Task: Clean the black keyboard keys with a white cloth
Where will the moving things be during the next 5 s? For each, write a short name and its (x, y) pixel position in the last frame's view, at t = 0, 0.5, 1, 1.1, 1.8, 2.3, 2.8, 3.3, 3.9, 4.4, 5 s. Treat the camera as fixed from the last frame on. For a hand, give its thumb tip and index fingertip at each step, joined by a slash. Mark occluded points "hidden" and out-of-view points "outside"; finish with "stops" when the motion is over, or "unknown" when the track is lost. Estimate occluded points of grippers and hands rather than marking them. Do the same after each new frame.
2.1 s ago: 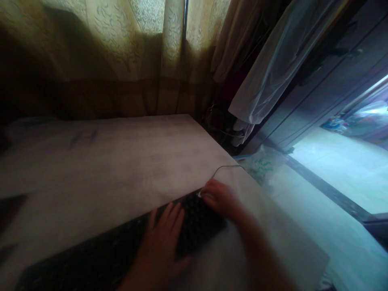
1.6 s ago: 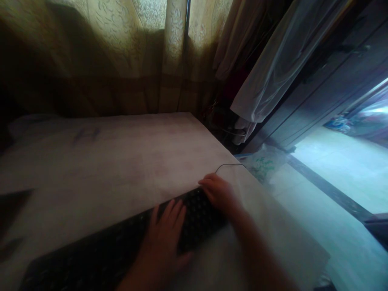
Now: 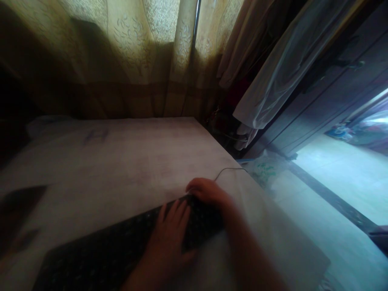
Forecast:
black wired keyboard: (145, 241) (145, 241) (144, 237) (141, 235) (139, 234) (138, 236) (130, 233) (115, 231) (132, 227) (135, 214) (133, 212)
white cloth: (188, 193) (202, 188) (214, 188) (217, 194) (231, 208) (221, 215) (215, 197) (217, 206) (250, 241) (246, 225) (236, 213)
left hand: (191, 247)/(192, 209) (191, 248)/(192, 209) (191, 244)/(189, 207) (190, 239)/(187, 204) (187, 233)/(184, 201) (149, 255)/(148, 223) (145, 243)/(151, 222) (144, 228)/(146, 210) (150, 234)/(158, 217) (152, 220)/(157, 206) (150, 216)/(153, 207)
right hand: (192, 191)/(185, 192) (206, 185)/(198, 187) (213, 184)/(209, 185) (214, 186)/(210, 187) (221, 198)/(218, 198) (219, 198)/(214, 196) (209, 189)/(210, 183) (212, 205)/(211, 197) (253, 247)/(247, 250) (246, 226)/(246, 232) (235, 213)/(232, 214)

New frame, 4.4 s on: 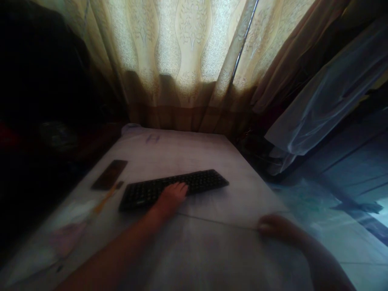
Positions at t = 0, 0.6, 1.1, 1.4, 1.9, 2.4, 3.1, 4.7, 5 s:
black wired keyboard: (174, 188) (174, 186) (173, 191) (174, 190) (174, 190) (164, 181) (194, 190) (186, 193) (179, 197)
white cloth: (262, 231) (254, 220) (255, 218) (256, 219) (257, 219) hidden hidden hidden hidden
left hand: (183, 197)/(188, 189) (183, 193)/(185, 188) (183, 203)/(188, 197) (174, 209)/(176, 179) (167, 208)/(169, 176) (172, 192)/(158, 172) (187, 205)/(190, 186) (152, 167)/(150, 162) (135, 176)/(134, 178)
right hand: (262, 232)/(262, 238) (252, 219)/(250, 220) (255, 218)/(251, 219) (257, 219)/(252, 219) (257, 218)/(253, 219) (252, 210)/(243, 200) (208, 195)/(208, 197) (235, 211)/(231, 211) (233, 200)/(230, 201)

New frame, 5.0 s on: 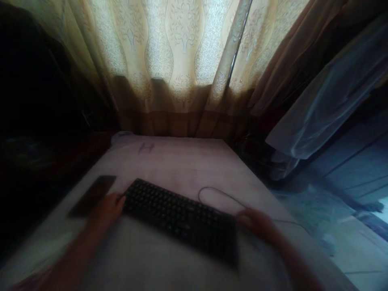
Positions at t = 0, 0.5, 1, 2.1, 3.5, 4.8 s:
black wired keyboard: (177, 217) (174, 222) (175, 221) (166, 229) (168, 225) (169, 226)
white cloth: hidden hidden hidden (225, 195) (226, 198) (216, 198)
left hand: (125, 195)/(124, 197) (148, 234)/(151, 204) (166, 245)/(184, 202) (174, 250)/(180, 206) (179, 249)/(186, 227) (181, 248)/(185, 227)
right hand: (240, 218)/(236, 218) (243, 198)/(244, 193) unknown

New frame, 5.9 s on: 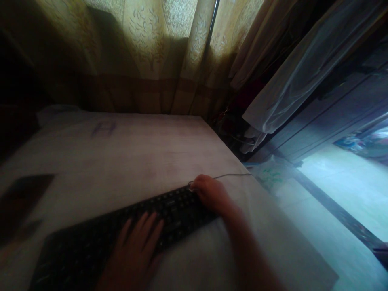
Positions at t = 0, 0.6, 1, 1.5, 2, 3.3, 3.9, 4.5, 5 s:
white cloth: (191, 186) (193, 186) (199, 184) (206, 182) (205, 184) (191, 188) (170, 224) (157, 239) (156, 263)
left hand: (158, 250)/(163, 223) (159, 249)/(163, 223) (159, 249)/(162, 223) (159, 250)/(163, 223) (158, 250)/(163, 223) (158, 248)/(163, 222) (157, 239)/(161, 229) (104, 265)/(124, 251) (116, 281)/(120, 257)
right hand: (198, 189)/(190, 189) (200, 187)/(192, 188) (205, 186)/(197, 188) (213, 184)/(205, 185) (208, 180)/(202, 178) (193, 196)/(186, 179) (180, 206)/(176, 191) (190, 223)/(180, 209) (187, 241)/(181, 228)

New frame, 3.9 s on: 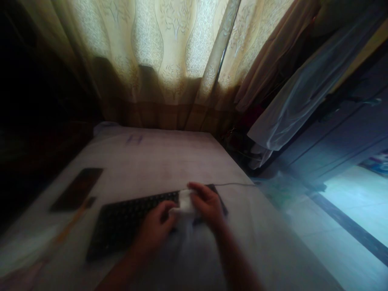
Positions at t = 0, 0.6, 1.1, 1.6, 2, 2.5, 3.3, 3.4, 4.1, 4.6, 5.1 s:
white cloth: (184, 205) (175, 214) (172, 238) (163, 238) (169, 215) (151, 222) (151, 225) (151, 225) (151, 222) (155, 213) (159, 210)
left hand: (176, 213)/(178, 210) (143, 221)/(154, 218) (146, 239)/(148, 227) (148, 226)/(147, 226) (146, 197)/(147, 195) (145, 238)/(145, 241) (137, 253)/(148, 240) (136, 260)/(150, 246) (144, 247)/(153, 241) (147, 214)/(151, 208) (152, 215)/(154, 214)
right hand: (192, 193)/(189, 184) (199, 207)/(192, 198) (195, 226)/(191, 217) (159, 216)/(160, 214) (169, 189)/(165, 190) (173, 235)/(165, 235) (166, 230)/(165, 228) (167, 229)/(165, 224) (166, 242)/(159, 240) (163, 208)/(164, 203) (167, 212)/(163, 200)

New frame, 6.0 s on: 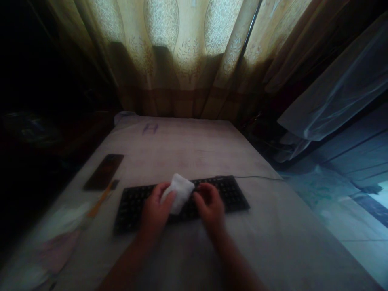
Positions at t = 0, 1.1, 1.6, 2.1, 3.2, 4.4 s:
white cloth: (178, 192) (188, 207) (191, 195) (224, 179) (219, 178) (205, 178)
left hand: (174, 190)/(171, 185) (187, 197)/(185, 199) (187, 192)/(188, 193) (195, 215)/(202, 208) (193, 213)/(202, 208) (191, 213)/(201, 208)
right hand: (195, 194)/(195, 188) (190, 202)/(187, 196) (198, 202)/(189, 188) (230, 185)/(224, 178) (224, 183)/(217, 177) (212, 180)/(205, 177)

